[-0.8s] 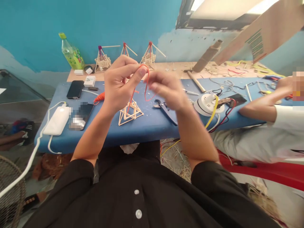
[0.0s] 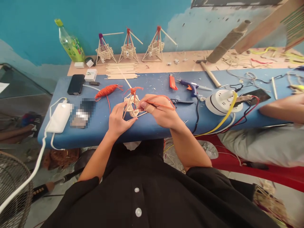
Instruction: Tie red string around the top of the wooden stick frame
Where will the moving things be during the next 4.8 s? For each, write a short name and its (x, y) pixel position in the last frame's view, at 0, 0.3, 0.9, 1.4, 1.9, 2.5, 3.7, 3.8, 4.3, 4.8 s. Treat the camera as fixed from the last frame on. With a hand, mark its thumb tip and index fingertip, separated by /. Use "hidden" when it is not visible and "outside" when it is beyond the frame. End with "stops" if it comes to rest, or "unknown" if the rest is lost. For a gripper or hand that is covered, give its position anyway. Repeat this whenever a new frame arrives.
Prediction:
length of red string: (159, 103) (160, 102) (151, 107) (156, 104) (157, 80) (145, 63) (135, 71) (135, 68) (127, 67) (134, 66)
left hand: (136, 117)/(128, 102) (133, 114)/(130, 103) (127, 115)/(125, 103) (129, 116)/(129, 100) stops
right hand: (138, 103)/(138, 113) (141, 104)/(142, 115) (135, 109)/(137, 118) (139, 106)/(138, 114) (137, 84)/(144, 98) (133, 63)/(136, 77) (122, 51)/(125, 54) (123, 46)/(124, 49) (116, 46)/(125, 51) unknown

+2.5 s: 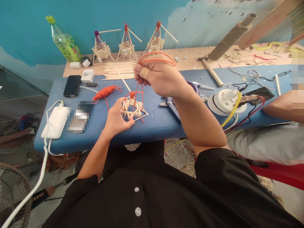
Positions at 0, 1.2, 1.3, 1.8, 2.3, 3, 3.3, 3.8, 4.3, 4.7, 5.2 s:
length of red string: (145, 65) (134, 72) (135, 69) (126, 71) (133, 69) (142, 67) (140, 77) (137, 90) stops
left hand: (130, 117)/(128, 99) (131, 117)/(126, 99) (131, 117)/(126, 99) (131, 117)/(125, 99) (131, 118)/(126, 99) (131, 118)/(126, 99) (130, 117)/(125, 99) (130, 116)/(125, 97) (130, 115)/(126, 96) (136, 113)/(126, 94) (135, 112)/(121, 90)
right hand: (132, 65)/(136, 79) (120, 51)/(123, 54) (121, 46)/(122, 49) (113, 47)/(123, 54) unknown

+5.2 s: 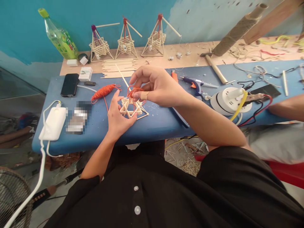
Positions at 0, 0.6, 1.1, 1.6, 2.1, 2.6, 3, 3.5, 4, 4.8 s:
wooden stick star frame: (133, 108) (133, 109) (133, 106) (133, 105) (134, 106) (134, 108) (135, 108) (134, 105) (130, 101) (132, 103)
length of red string: (135, 91) (132, 93) (146, 76) (141, 77) (141, 77) (145, 90) (143, 82) (126, 73) (109, 67) (129, 82)
left hand: (135, 113)/(120, 90) (135, 113)/(120, 88) (136, 113)/(121, 89) (140, 114)/(126, 90) (136, 107)/(124, 86) (139, 95)/(117, 66) (138, 93)/(112, 65) (134, 94)/(103, 66) (133, 95)/(115, 67) (134, 95)/(115, 68)
right hand: (130, 100)/(131, 86) (123, 101)/(126, 91) (135, 78)/(142, 75) (127, 84)/(134, 80) (127, 86)/(133, 81) (126, 82)/(133, 77) (125, 79)/(128, 71) (114, 70)/(110, 71) (99, 74)/(98, 70) (125, 83)/(118, 83)

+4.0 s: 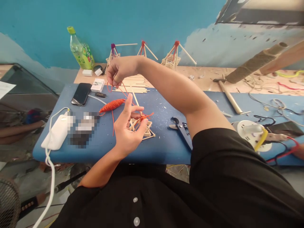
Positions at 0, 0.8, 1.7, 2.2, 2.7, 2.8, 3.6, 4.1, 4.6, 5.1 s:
wooden stick star frame: (141, 128) (143, 129) (144, 131) (143, 135) (142, 134) (142, 134) (142, 134) (142, 136) (141, 136) (140, 136)
length of red string: (123, 87) (141, 103) (147, 112) (154, 118) (154, 125) (154, 126) (153, 139) (158, 135) (170, 142) (167, 140)
left hand: (144, 119)/(131, 93) (145, 120)/(131, 94) (145, 119)/(144, 102) (145, 118)/(147, 118) (145, 117)/(147, 118) (145, 117)/(146, 117) (145, 116)/(147, 118) (144, 125)/(147, 123) stops
right hand: (112, 90)/(112, 85) (136, 101)/(128, 100) (151, 119)/(151, 116) (161, 124)/(159, 126) (152, 136)/(145, 132) (152, 139)/(144, 134) (156, 158)/(148, 153) (174, 152)/(166, 153) (144, 144)/(140, 147) (142, 143)/(138, 146)

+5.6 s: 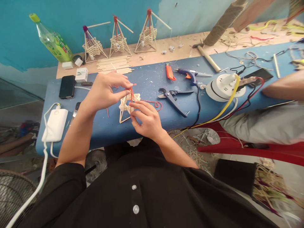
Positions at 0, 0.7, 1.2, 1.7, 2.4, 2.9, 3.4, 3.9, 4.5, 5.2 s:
wooden stick star frame: (129, 104) (129, 104) (130, 104) (132, 104) (128, 106) (125, 106) (128, 101) (131, 103) (124, 108) (124, 107)
length of red string: (152, 103) (151, 102) (150, 102) (145, 105) (143, 109) (133, 101) (138, 97) (139, 97) hidden hidden
left hand: (131, 91)/(133, 91) (132, 91)/(135, 92) (120, 90)/(133, 92) (128, 97)/(132, 94) (117, 90)/(127, 96) (121, 90)/(127, 96) (120, 87)/(132, 90) (121, 96)/(132, 94) (117, 94)/(130, 95) (117, 94)/(127, 96)
right hand: (133, 115)/(128, 116) (131, 115)/(125, 114) (132, 120)/(127, 121) (121, 117)/(114, 119) (123, 83)/(121, 88) (125, 100)/(125, 105) (117, 115)/(118, 120) (112, 110)/(111, 113) (129, 95)/(125, 96) (123, 96)/(124, 95)

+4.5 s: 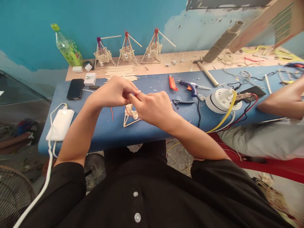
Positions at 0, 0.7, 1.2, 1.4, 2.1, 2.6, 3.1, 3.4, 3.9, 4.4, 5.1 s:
wooden stick star frame: (132, 112) (132, 112) (136, 110) (136, 108) (137, 108) (137, 108) (136, 108) (137, 109) (138, 109) (138, 109) (138, 107)
length of red string: hidden hidden (146, 104) (146, 103) (146, 103) (146, 103) (142, 92) (150, 88) (163, 85) (188, 99) (187, 111)
left hand: (127, 99)/(138, 100) (127, 99)/(135, 102) (133, 96)/(140, 97) (134, 96)/(139, 97) (135, 93)/(139, 97) (135, 92)/(140, 96) (133, 92)/(140, 96) (135, 93)/(140, 97) (135, 92)/(139, 97) (134, 92)/(140, 95) (132, 88)/(140, 91)
right hand: (138, 101)/(133, 101) (132, 101)/(132, 100) (149, 94)/(146, 97) (137, 94)/(134, 95) (133, 98)/(130, 97) (134, 93)/(130, 94) (146, 87)/(146, 87) (165, 76)/(170, 79) (204, 58)/(202, 71) (263, 68)/(239, 97) (243, 116)/(236, 131)

